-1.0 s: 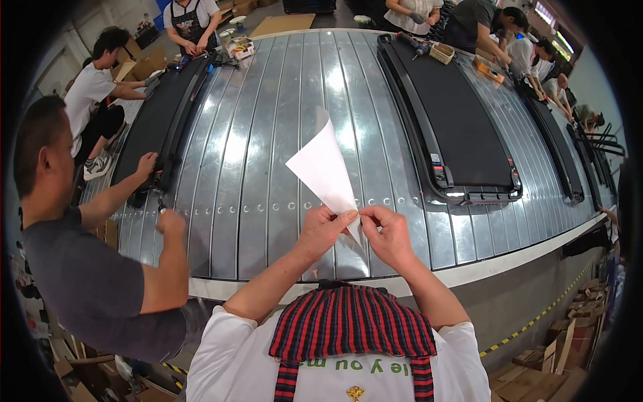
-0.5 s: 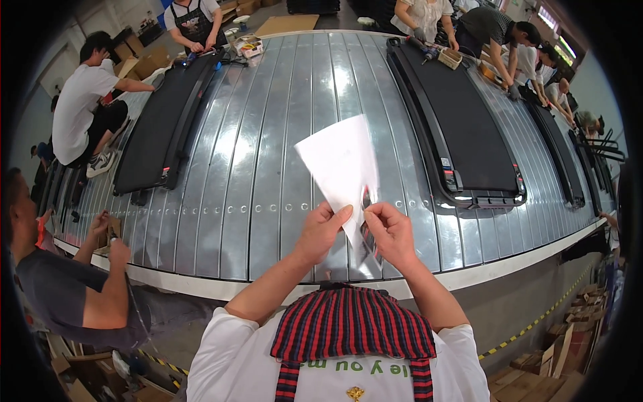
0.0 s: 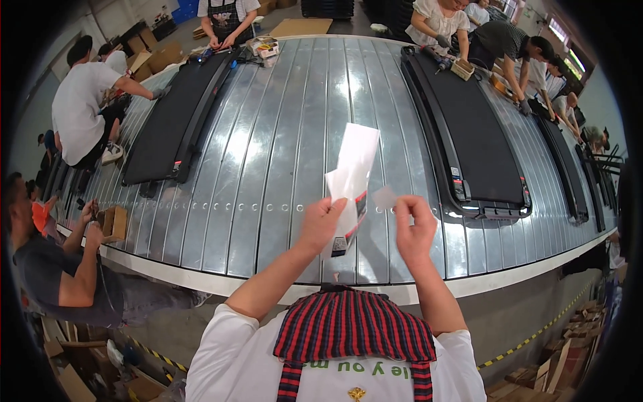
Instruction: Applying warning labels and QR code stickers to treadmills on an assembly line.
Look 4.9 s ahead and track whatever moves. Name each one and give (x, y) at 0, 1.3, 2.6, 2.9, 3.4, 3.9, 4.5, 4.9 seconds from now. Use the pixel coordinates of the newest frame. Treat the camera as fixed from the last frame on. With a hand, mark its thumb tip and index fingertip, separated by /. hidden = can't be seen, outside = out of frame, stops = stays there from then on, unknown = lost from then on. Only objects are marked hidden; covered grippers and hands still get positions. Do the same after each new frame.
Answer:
white-backed sticker sheets: (351, 186) (348, 208) (300, 327) (260, 369) (216, 358) (179, 306) (159, 243) (163, 229)
red and black warning label: (385, 198) (396, 157) (276, 295) (232, 344) (200, 331) (178, 257) (184, 213) (190, 182)
left hand: (341, 199)/(345, 207) (309, 223)/(314, 221) (282, 334)/(285, 321) (258, 375)/(254, 365) (215, 363)/(210, 354) (168, 316)/(167, 305) (150, 244)/(155, 242) (159, 222)/(162, 222)
right hand: (394, 206)/(393, 203) (387, 208)/(394, 181) (315, 310)/(283, 304) (270, 352)/(234, 351) (231, 344)/(200, 337) (187, 271)/(184, 263) (186, 210)/(189, 212) (191, 178)/(195, 181)

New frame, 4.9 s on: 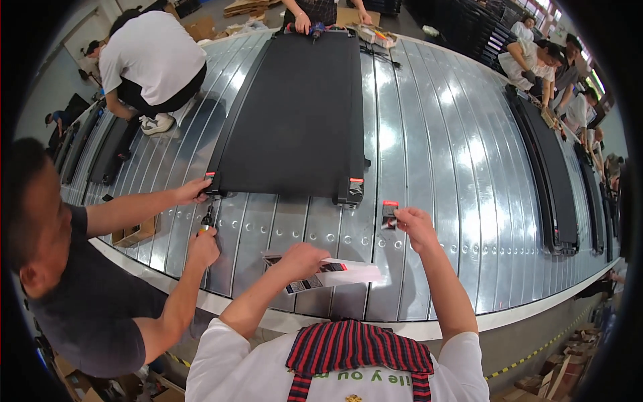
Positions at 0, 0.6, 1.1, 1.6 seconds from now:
white-backed sticker sheets: (330, 273) (331, 213) stops
red and black warning label: (390, 215) (359, 176) stops
left hand: (320, 263)/(324, 262) (330, 204)/(331, 203) stops
right hand: (397, 212)/(395, 215) (363, 170)/(364, 173) stops

